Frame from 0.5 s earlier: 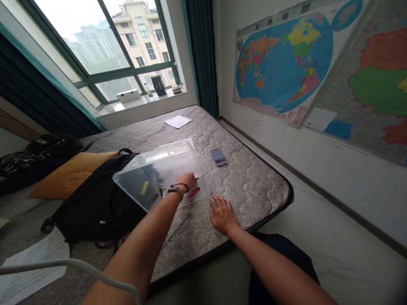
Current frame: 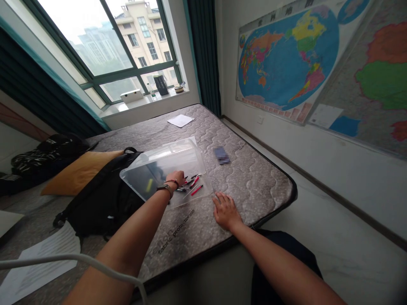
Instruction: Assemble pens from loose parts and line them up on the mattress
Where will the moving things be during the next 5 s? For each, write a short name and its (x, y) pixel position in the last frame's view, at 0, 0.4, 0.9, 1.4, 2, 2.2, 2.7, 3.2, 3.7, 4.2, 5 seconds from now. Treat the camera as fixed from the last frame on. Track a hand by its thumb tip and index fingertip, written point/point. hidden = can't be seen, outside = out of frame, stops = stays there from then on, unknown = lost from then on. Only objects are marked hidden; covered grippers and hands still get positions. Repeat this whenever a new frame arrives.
red pen barrel: (196, 191) (196, 191) (198, 188) (189, 203) (157, 243) (157, 243) (159, 244) (140, 245) (146, 244) (142, 248) (139, 250)
left hand: (187, 180)/(183, 179) (188, 181)/(185, 179) (199, 192)/(196, 190) (190, 207)/(189, 212) (155, 251)/(157, 249) (154, 253)/(156, 249) (146, 244)/(156, 240) (138, 242)/(151, 240) (142, 245)/(154, 236) (137, 253)/(149, 246) (135, 255)/(144, 253)
right hand: (216, 208)/(213, 199) (216, 208)/(213, 199) (216, 208)/(212, 199) (216, 209)/(213, 199) (216, 209)/(212, 200) (216, 208)/(212, 200) (217, 208)/(212, 199) (217, 208)/(212, 200) (214, 209)/(209, 204) (188, 193)/(187, 193) (187, 188)/(184, 188)

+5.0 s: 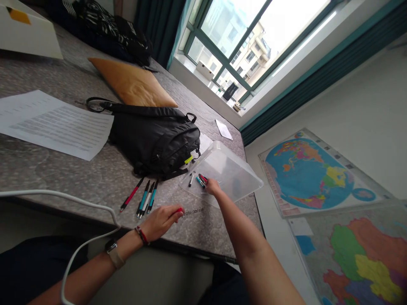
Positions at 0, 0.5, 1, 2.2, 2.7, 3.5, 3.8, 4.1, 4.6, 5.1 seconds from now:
thin white ink refill: hidden (205, 192) (197, 207) stops
right hand: (206, 188)/(205, 186) (212, 191)/(210, 188) (208, 206)/(206, 204) (207, 187)/(207, 188) (203, 183)/(204, 183) (203, 185)/(202, 185) (207, 180)/(206, 180) (203, 184)/(202, 184) (202, 183)/(202, 182) (203, 179)/(203, 180)

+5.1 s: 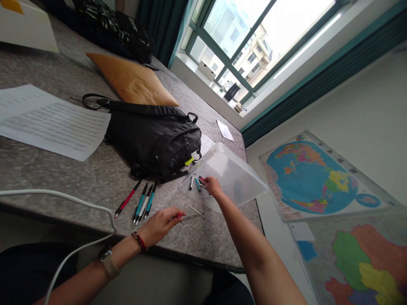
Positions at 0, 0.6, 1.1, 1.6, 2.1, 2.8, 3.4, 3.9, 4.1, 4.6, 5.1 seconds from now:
red pen barrel: (179, 216) (179, 217) (179, 218) (179, 217) (179, 218) (180, 218) (178, 217) (176, 217) (178, 216) (167, 193) (169, 198)
left hand: (183, 218)/(187, 217) (182, 221)/(187, 217) (182, 221)/(188, 217) (183, 220)/(187, 216) (183, 221)/(188, 218) (183, 221)/(188, 219) (184, 220)/(186, 221) (184, 219)/(182, 224) (183, 218)/(182, 223) (173, 195)/(174, 196) (176, 199)/(177, 200)
right hand: (204, 182)/(204, 182) (201, 181)/(200, 180) (216, 186)/(215, 185) (207, 184)/(206, 183) (208, 186)/(207, 185) (206, 186)/(206, 186) (185, 214)/(186, 211) (182, 217)/(182, 216) (182, 216)/(183, 209) (158, 242)/(163, 229) (163, 233)/(163, 231)

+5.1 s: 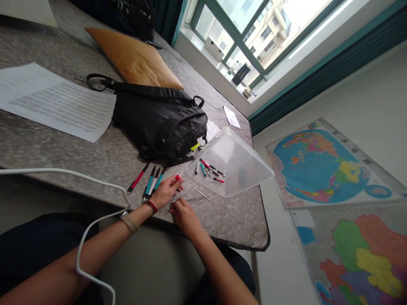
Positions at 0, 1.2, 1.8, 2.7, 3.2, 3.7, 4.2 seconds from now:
red pen barrel: (176, 180) (186, 196) (186, 194) (184, 193) (185, 193) (184, 196) (186, 197)
left hand: (182, 181)/(183, 182) (189, 198)/(188, 201) (189, 197)/(189, 200) (189, 195)/(192, 194) (189, 197)/(192, 195) (188, 198)/(189, 201) (189, 201)/(193, 198)
right hand: (171, 211)/(170, 209) (189, 196)/(188, 197) (185, 197)/(184, 196) (205, 166)/(204, 166) (207, 171)/(207, 172) (188, 197)/(189, 195) (201, 196)/(201, 196)

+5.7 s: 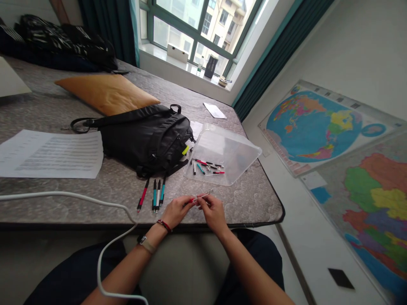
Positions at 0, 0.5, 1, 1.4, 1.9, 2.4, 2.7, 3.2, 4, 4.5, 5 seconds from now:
left hand: (195, 203)/(197, 203) (194, 203)/(197, 200) (193, 200)/(195, 198) stops
right hand: (200, 199)/(197, 199) (202, 201)/(202, 196) (209, 178)/(208, 179) (208, 167)/(208, 164) (199, 161)/(197, 158) (194, 161)/(193, 161) (195, 162)/(194, 162) (213, 161)/(212, 161) (216, 163)/(215, 163) (213, 166)/(214, 164) (209, 166)/(208, 165)

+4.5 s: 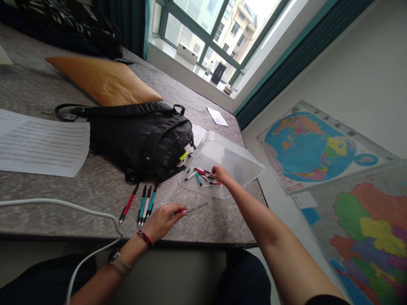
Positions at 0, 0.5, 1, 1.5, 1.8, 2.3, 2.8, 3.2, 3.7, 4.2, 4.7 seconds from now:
black pen grip section: hidden hidden hidden hidden hidden hidden (207, 173) (201, 180) (193, 197) (191, 200) (198, 200)
left hand: (185, 213)/(189, 210) (185, 212)/(188, 209) (185, 213)/(188, 209) (184, 212)/(188, 209) (184, 212)/(188, 209) (185, 213)/(187, 210) (184, 210)/(187, 208) (184, 211)/(187, 208) (184, 213)/(187, 211) (186, 214)/(188, 213) (188, 218)/(189, 219)
right hand: (211, 175)/(212, 174) (207, 175)/(205, 174) (206, 177)/(204, 177) (206, 181)/(205, 180) (206, 181)/(205, 181) (212, 174)/(210, 172) (206, 173)/(205, 171) (205, 180)/(204, 176) (198, 198)/(198, 191) (196, 201)/(196, 193) (205, 201)/(205, 197)

